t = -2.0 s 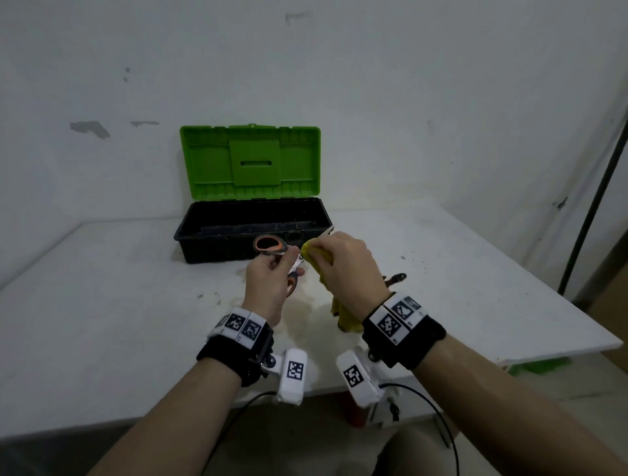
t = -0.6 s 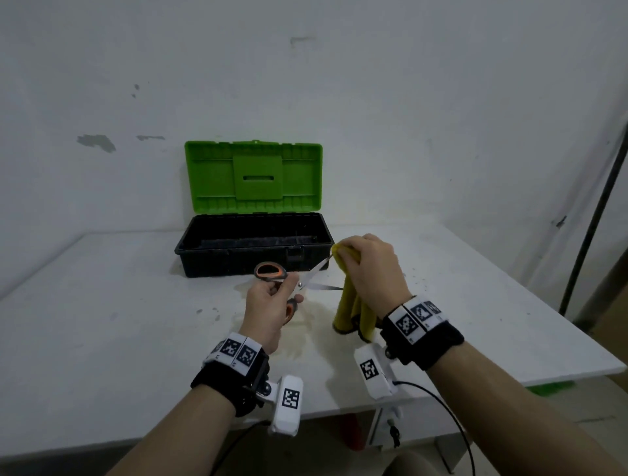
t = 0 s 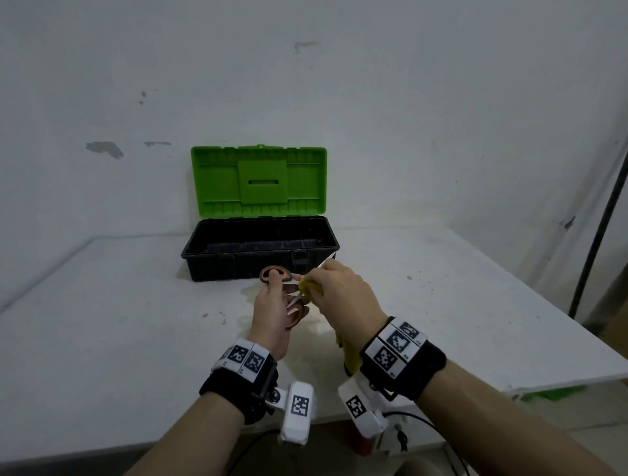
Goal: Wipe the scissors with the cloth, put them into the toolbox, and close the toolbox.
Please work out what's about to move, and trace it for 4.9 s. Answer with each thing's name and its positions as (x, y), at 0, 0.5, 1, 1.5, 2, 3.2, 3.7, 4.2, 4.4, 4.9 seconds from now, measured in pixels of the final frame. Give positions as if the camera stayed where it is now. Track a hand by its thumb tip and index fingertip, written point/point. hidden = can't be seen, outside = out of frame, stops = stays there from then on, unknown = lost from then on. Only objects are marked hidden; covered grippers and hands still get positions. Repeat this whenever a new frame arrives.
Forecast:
orange-handled scissors: (297, 290) (295, 286) (304, 285) (296, 284) (302, 292) (295, 261) (298, 267) (318, 259) (324, 263) (320, 255)
yellow cloth: (344, 336) (328, 339) (349, 320) (347, 339) (352, 331) (375, 281) (369, 298) (390, 307) stops
left hand: (274, 271)/(301, 279) (282, 270)/(305, 277) (276, 269)/(302, 280) (282, 270)/(308, 277) (277, 271)/(303, 282) (265, 251)/(288, 258) (268, 258)/(293, 264) (291, 259)/(307, 259) (285, 264)/(294, 263) (304, 280)/(311, 277)
right hand: (306, 284)/(304, 283) (301, 287)/(297, 290) (327, 274)/(321, 275) (300, 302)/(291, 303) (319, 296)/(312, 295) (365, 250)/(360, 249) (350, 277)/(352, 270) (329, 275)/(328, 291) (339, 274)/(339, 291) (332, 268)/(332, 284)

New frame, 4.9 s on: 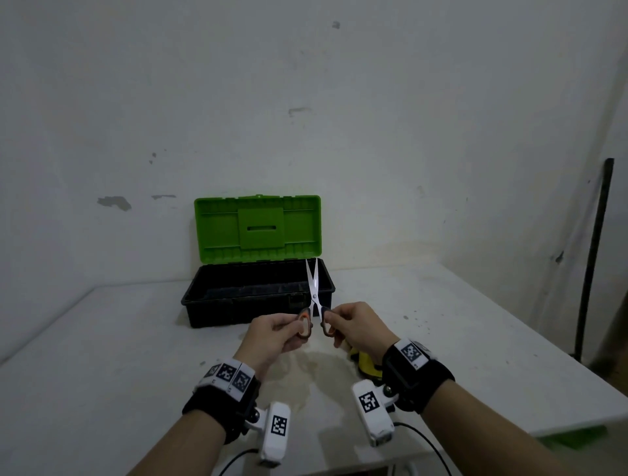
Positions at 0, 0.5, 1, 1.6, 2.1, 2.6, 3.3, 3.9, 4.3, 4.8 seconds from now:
orange-handled scissors: (315, 299) (306, 300) (305, 284) (259, 267) (217, 293) hidden hidden hidden hidden hidden
black toolbox with green lid: (259, 261) (259, 261) (259, 261) (259, 261) (259, 261) (259, 261) (259, 261) (262, 260) (258, 268) (261, 283)
left hand: (300, 324)/(306, 321) (297, 324)/(302, 321) (298, 304)/(301, 303) (199, 264)/(203, 270) (193, 288)/(197, 286) (194, 288)/(198, 285) (199, 244)/(191, 245) (188, 206)/(194, 219) (183, 231)/(188, 240) (189, 293)/(191, 287)
right hand: (327, 312)/(327, 328) (317, 312)/(316, 325) (300, 299)/(320, 313) (256, 269)/(273, 273) (214, 294)/(232, 289) (211, 301)/(222, 299) (302, 233)/(317, 246) (314, 201)/(316, 221) (319, 215)/(324, 236) (313, 267)/(321, 272)

